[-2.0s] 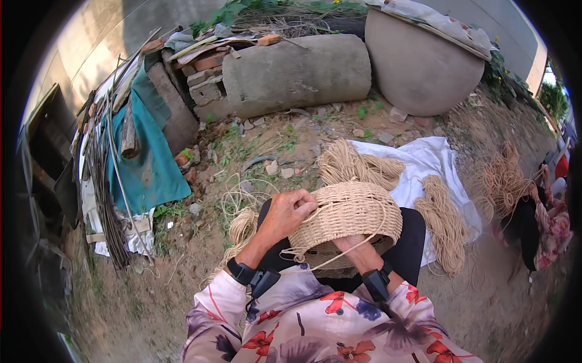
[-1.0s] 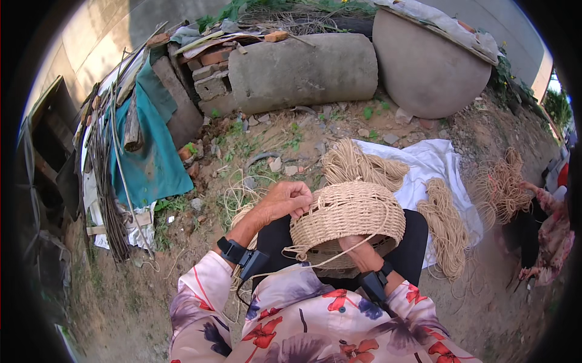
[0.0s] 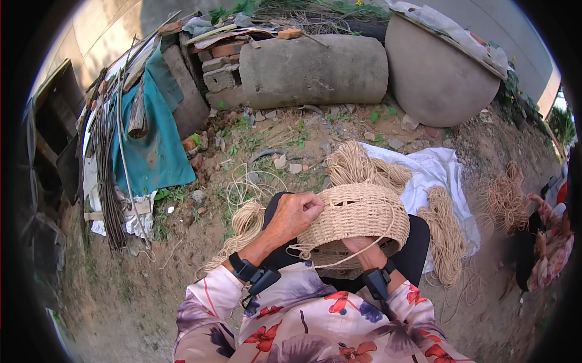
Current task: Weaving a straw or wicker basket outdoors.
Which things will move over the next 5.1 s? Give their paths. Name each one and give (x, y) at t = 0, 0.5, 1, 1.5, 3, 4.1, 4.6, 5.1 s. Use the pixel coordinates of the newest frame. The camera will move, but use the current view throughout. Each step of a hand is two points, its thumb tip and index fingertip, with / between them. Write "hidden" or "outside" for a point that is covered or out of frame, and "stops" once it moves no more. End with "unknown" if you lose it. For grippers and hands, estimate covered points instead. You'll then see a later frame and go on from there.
long straw weaving cord: (355, 255) (353, 255) (286, 214) (287, 206) (243, 224) (250, 242) (264, 211) (250, 258)
left hand: (318, 208)/(317, 207) (323, 204)/(319, 201) (268, 215)/(268, 212) (272, 206)/(267, 205) (197, 223)/(201, 223) (193, 238)/(188, 228) (225, 219)/(224, 223) (192, 241)/(196, 243)
right hand: (349, 213)/(339, 205) (351, 214)/(341, 205) (357, 217)/(346, 206) (357, 219)/(342, 212) (350, 227)/(344, 221) (347, 221)/(339, 221) (352, 220)/(343, 221) (347, 229)/(342, 220)

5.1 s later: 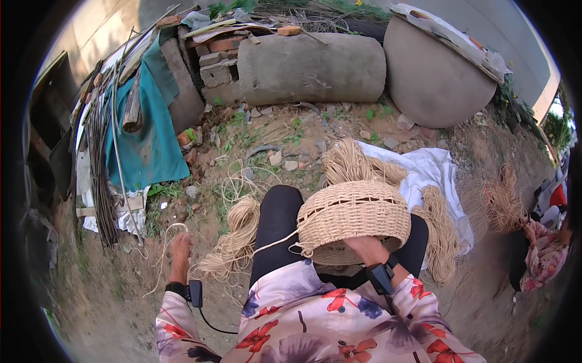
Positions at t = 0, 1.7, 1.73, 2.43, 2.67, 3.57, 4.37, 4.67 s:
long straw weaving cord: (246, 255) (334, 206) (334, 205) (319, 231) (320, 231) (315, 233) stops
left hand: (187, 238)/(191, 239) (326, 225)/(334, 216) (327, 225)/(334, 216) (317, 223)/(316, 219) (319, 224)/(318, 219) (298, 218)/(296, 216) (303, 222)/(301, 222) (306, 215)/(303, 218)
right hand: (345, 226)/(340, 217) (355, 219)/(342, 211) (355, 219)/(342, 211) (344, 244)/(338, 232) (347, 242)/(334, 235) (349, 242)/(345, 228) (352, 228)/(338, 220) (347, 227)/(334, 220)

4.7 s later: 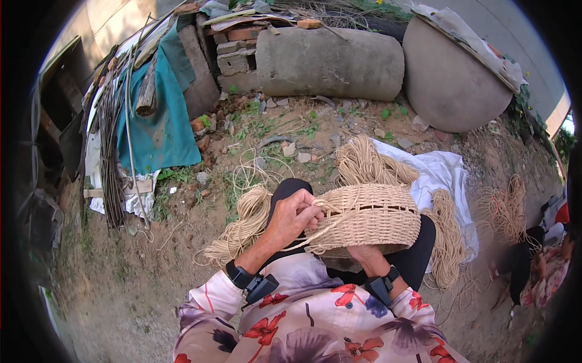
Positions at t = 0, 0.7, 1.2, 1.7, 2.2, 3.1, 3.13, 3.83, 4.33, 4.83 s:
long straw weaving cord: (324, 230) (325, 231) (328, 234) (340, 237) (345, 240) (316, 220) (309, 218) (404, 254) (272, 229) (318, 223)
left hand: (318, 207)/(315, 209) (310, 216)/(309, 215) (312, 222)/(311, 217) (339, 201)/(337, 199) (339, 199)/(336, 198) (298, 208)/(297, 204) (282, 206)/(280, 201) (312, 217)/(310, 213) (226, 246)/(223, 243) (335, 225)/(332, 213)
right hand: (357, 223)/(345, 215) (346, 238)/(338, 230) (334, 242)/(327, 232) (341, 219)/(331, 207) (371, 204)/(352, 193) (373, 206)/(351, 195) (372, 206)/(351, 195) (371, 205)/(350, 196) (369, 219)/(353, 210) (357, 219)/(346, 209)

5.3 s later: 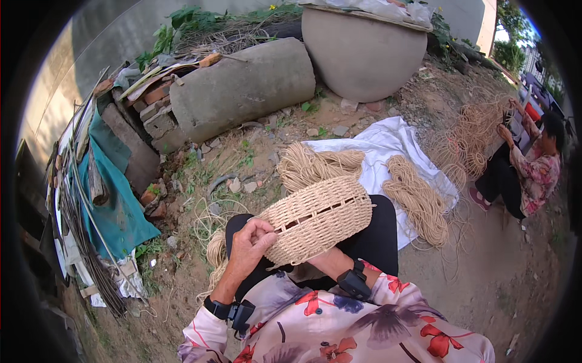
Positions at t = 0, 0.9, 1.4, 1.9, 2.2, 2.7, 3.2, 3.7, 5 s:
long straw weaving cord: (269, 232) (280, 219) hidden hidden hidden hidden hidden (265, 229) (286, 249)
left hand: (272, 236)/(270, 231) (282, 224)/(276, 223) (281, 217)/(283, 211) (279, 217)/(289, 207) (277, 208)/(281, 203) (274, 203)/(267, 197) (275, 210)/(270, 210) (271, 203)/(271, 210) (270, 218)/(263, 212)
right hand: (306, 221)/(290, 217) (306, 217)/(290, 214) (323, 202)/(301, 199) (308, 212)/(290, 206) unknown

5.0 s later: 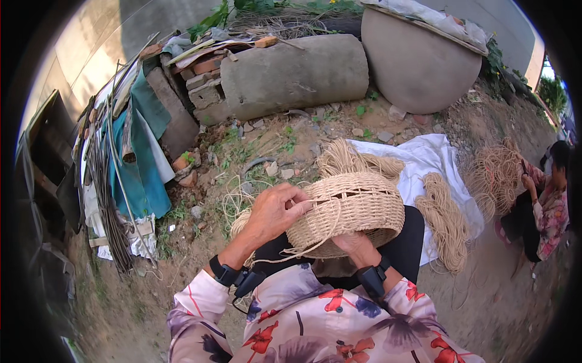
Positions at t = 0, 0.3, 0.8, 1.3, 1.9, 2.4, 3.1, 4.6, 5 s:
long straw weaving cord: (318, 241) (316, 237) (317, 237) (320, 235) (326, 225) (324, 254) (326, 249) (323, 243) (326, 241)
left hand: (309, 208)/(302, 200) (304, 208)/(300, 203) (304, 221)/(299, 219) (301, 210)/(296, 214) (311, 203)/(304, 193) (298, 213)/(297, 211) (295, 217)/(295, 212) (302, 213)/(302, 212) (294, 205)/(290, 202)
right hand: (339, 209)/(324, 200) (340, 208)/(323, 201) (340, 209)/(317, 203) (335, 214)/(322, 206) (335, 225)/(327, 215) (324, 218)/(315, 210) (328, 219)/(320, 209) (335, 225)/(323, 217) (334, 232)/(323, 219)

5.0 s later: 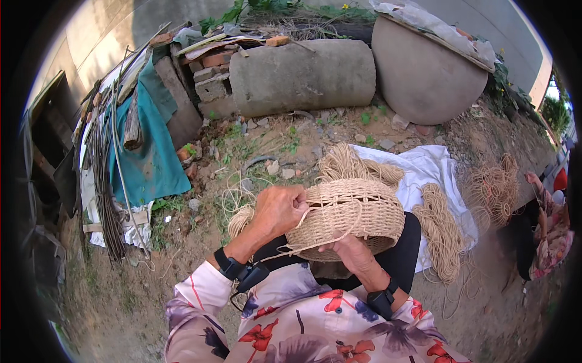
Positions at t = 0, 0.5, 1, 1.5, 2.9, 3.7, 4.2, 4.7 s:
long straw weaving cord: (327, 241) (327, 237) (329, 235) (331, 236) (330, 254) (292, 210) (283, 198) (290, 205)
left hand: (299, 204)/(295, 201) (291, 206)/(293, 200) (309, 207)/(312, 201) (306, 210)/(312, 204) (279, 226)/(274, 194) (281, 217)/(281, 205) (271, 214)/(270, 212) (289, 207)/(292, 203)
right hand: (337, 233)/(326, 220) (332, 242)/(323, 230) (341, 214)/(332, 204) (340, 218)/(332, 206) (336, 211)/(323, 203) stops

